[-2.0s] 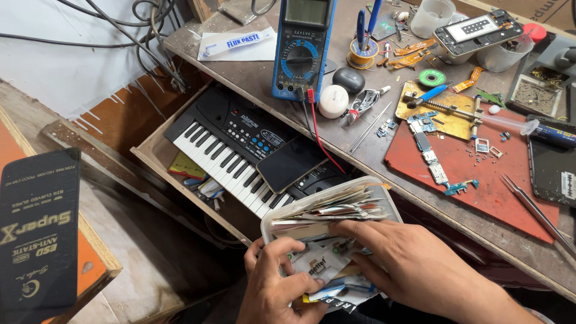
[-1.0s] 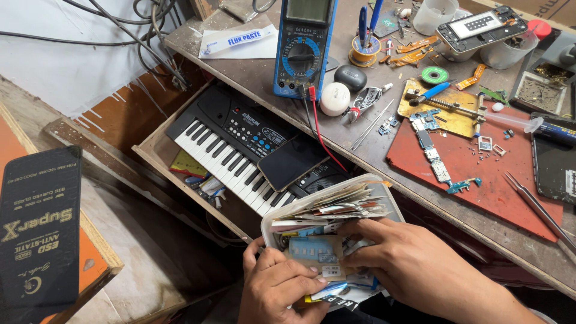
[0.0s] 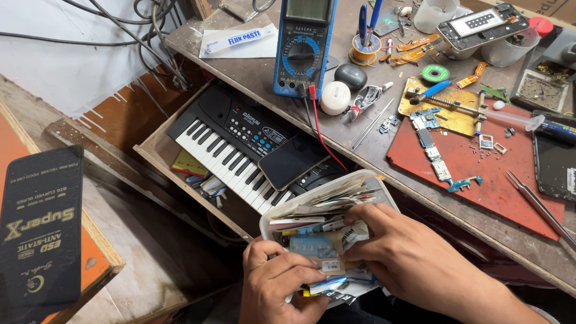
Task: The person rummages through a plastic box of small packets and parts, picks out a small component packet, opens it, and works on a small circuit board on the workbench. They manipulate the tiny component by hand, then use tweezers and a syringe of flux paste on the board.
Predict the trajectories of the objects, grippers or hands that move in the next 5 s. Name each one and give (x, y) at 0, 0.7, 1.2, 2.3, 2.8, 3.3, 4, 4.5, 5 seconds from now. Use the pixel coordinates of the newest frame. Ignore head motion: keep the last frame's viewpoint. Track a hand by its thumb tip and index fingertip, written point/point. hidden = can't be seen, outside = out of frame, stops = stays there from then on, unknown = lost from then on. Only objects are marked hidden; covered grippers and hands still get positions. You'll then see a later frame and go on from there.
clear plastic box of parts packets: (335, 238) (273, 268) (247, 265) (237, 300) (234, 299) (230, 306) (224, 303) (219, 310) (217, 315)
blue and tan parts packet: (317, 250) (258, 279) (233, 276) (229, 308) (222, 311) (218, 311) (212, 311) (205, 320) (202, 323)
left hand: (322, 295)/(321, 277) (266, 323)/(262, 307) (237, 312)/(234, 299) outside outside outside outside outside outside
right hand: (363, 269)/(342, 262) (294, 295)/(274, 286) (264, 290)/(250, 284) (249, 320)/(235, 302) (225, 304)/(233, 294) outside outside/(236, 313) outside/(230, 313) (248, 310)/(241, 289)

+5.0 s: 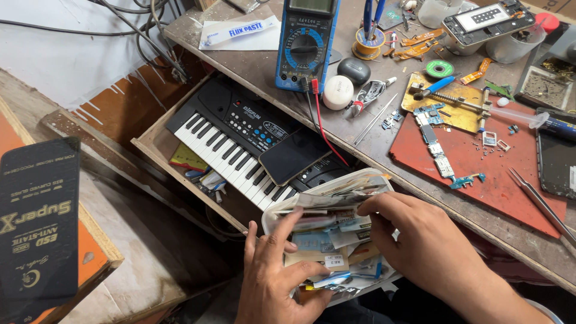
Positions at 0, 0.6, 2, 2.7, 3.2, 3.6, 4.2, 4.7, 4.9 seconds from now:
right hand: (376, 229)/(365, 209) (349, 257)/(338, 233) (341, 255)/(313, 205) (342, 263)/(338, 251) (351, 248)/(329, 210) (343, 243)/(340, 229) (343, 241)/(334, 224) (342, 240)/(336, 221) (345, 243)/(344, 228)

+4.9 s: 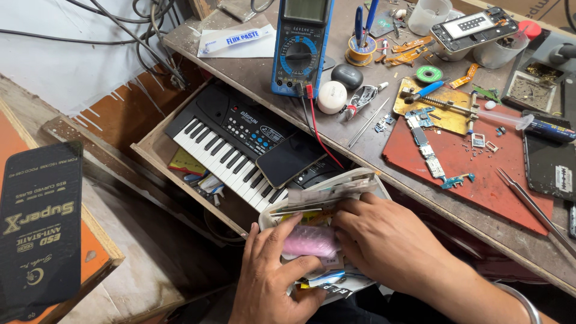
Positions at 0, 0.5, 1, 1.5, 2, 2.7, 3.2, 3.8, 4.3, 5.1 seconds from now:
clear plastic box of parts packets: (334, 238) (335, 239) (336, 238) (335, 239) (336, 240) (337, 241) (337, 239) (336, 244) (328, 239) (103, 201)
small white packet with black and gold label: hidden hidden (316, 197) (317, 197) (319, 199) (318, 211) (320, 216) (322, 219) (327, 213) (275, 17)
pink bubble-wrap packet: (310, 242) (315, 244) (320, 255) (324, 258) (323, 260) (324, 257) (324, 254) (303, 248) stops
left hand: (322, 296)/(317, 273) (319, 290)/(303, 267) (317, 293)/(314, 255) (319, 290)/(314, 260) (321, 292)/(316, 262) (320, 292)/(317, 261) (322, 295)/(315, 256) (311, 323)/(269, 246) (316, 308)/(276, 242) outside/(10, 209)
right hand: (341, 241)/(340, 227) (347, 256)/(341, 240) (351, 230)/(340, 208) (341, 228)/(339, 202) (346, 222)/(339, 205) (337, 195)/(342, 195) (338, 195)/(342, 200) (341, 200)/(346, 206) (357, 201)/(356, 201) outside/(334, 28)

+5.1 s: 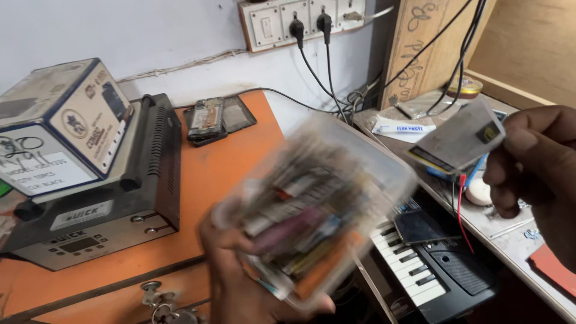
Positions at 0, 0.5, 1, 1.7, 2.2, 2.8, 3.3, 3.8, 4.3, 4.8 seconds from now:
clear plastic box of parts packets: (311, 212) (228, 169) (212, 184) hidden hidden hidden hidden hidden hidden hidden
small white packet with black and gold label: (457, 139) (434, 200) (444, 259) (455, 299) (474, 319) outside outside outside outside outside
tiny component in clear strip: hidden hidden hidden hidden hidden hidden hidden (497, 312) (495, 304) (487, 297)
left hand: (266, 248)/(279, 195) (275, 219)/(194, 196) unknown
right hand: (520, 140)/(509, 158) (488, 196)/(468, 202) (494, 250)/(482, 248) outside outside/(527, 313) outside/(518, 316) outside (508, 321)/(502, 309) (497, 317)/(501, 299) (489, 313)/(496, 289)

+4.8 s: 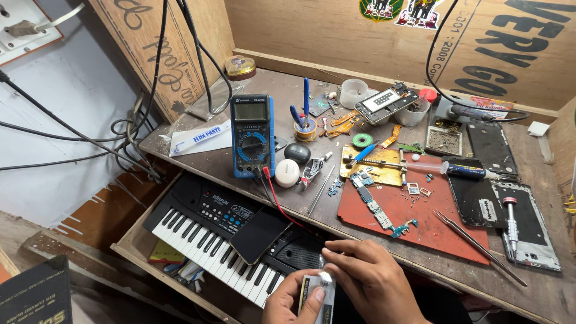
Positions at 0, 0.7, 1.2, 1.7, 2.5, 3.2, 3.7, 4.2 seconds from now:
small white packet with black and gold label: (317, 299) (315, 300) (314, 309) (314, 312) stops
tiny component in clear strip: (323, 262) (324, 259) (326, 274) (334, 273) (324, 270) (323, 270) (315, 270) (312, 269)
right hand: (329, 274)/(325, 251) (329, 271)/(328, 254) (332, 287)/(325, 269) (334, 288)/(334, 273) (334, 288)/(335, 279) (330, 297)/(329, 287) (328, 307)/(327, 296) (326, 314)/(326, 301)

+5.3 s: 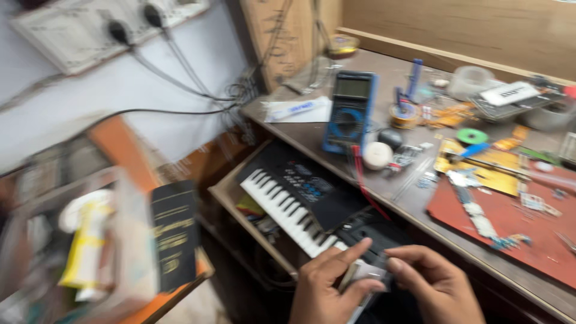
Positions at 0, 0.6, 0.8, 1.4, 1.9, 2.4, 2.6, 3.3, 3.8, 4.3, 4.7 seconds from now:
small white packet with black and gold label: (360, 283) (326, 285) (169, 306) hidden hidden hidden hidden hidden hidden hidden hidden
tiny component in clear strip: (385, 263) (343, 254) hidden hidden hidden (554, 257) (551, 267) (556, 267) (564, 262) (563, 260) (558, 263)
left hand: (379, 289)/(364, 242) (315, 267)/(313, 256) (164, 256)/(161, 251) unknown
right hand: (399, 268)/(392, 258) (359, 264)/(354, 252) (368, 259)/(351, 245) (432, 277)/(429, 273) (574, 289)/outside (569, 274)/outside (567, 288)/outside (556, 280)/(572, 264) (565, 266)/outside (563, 266)/(574, 259) (565, 273)/(568, 262)

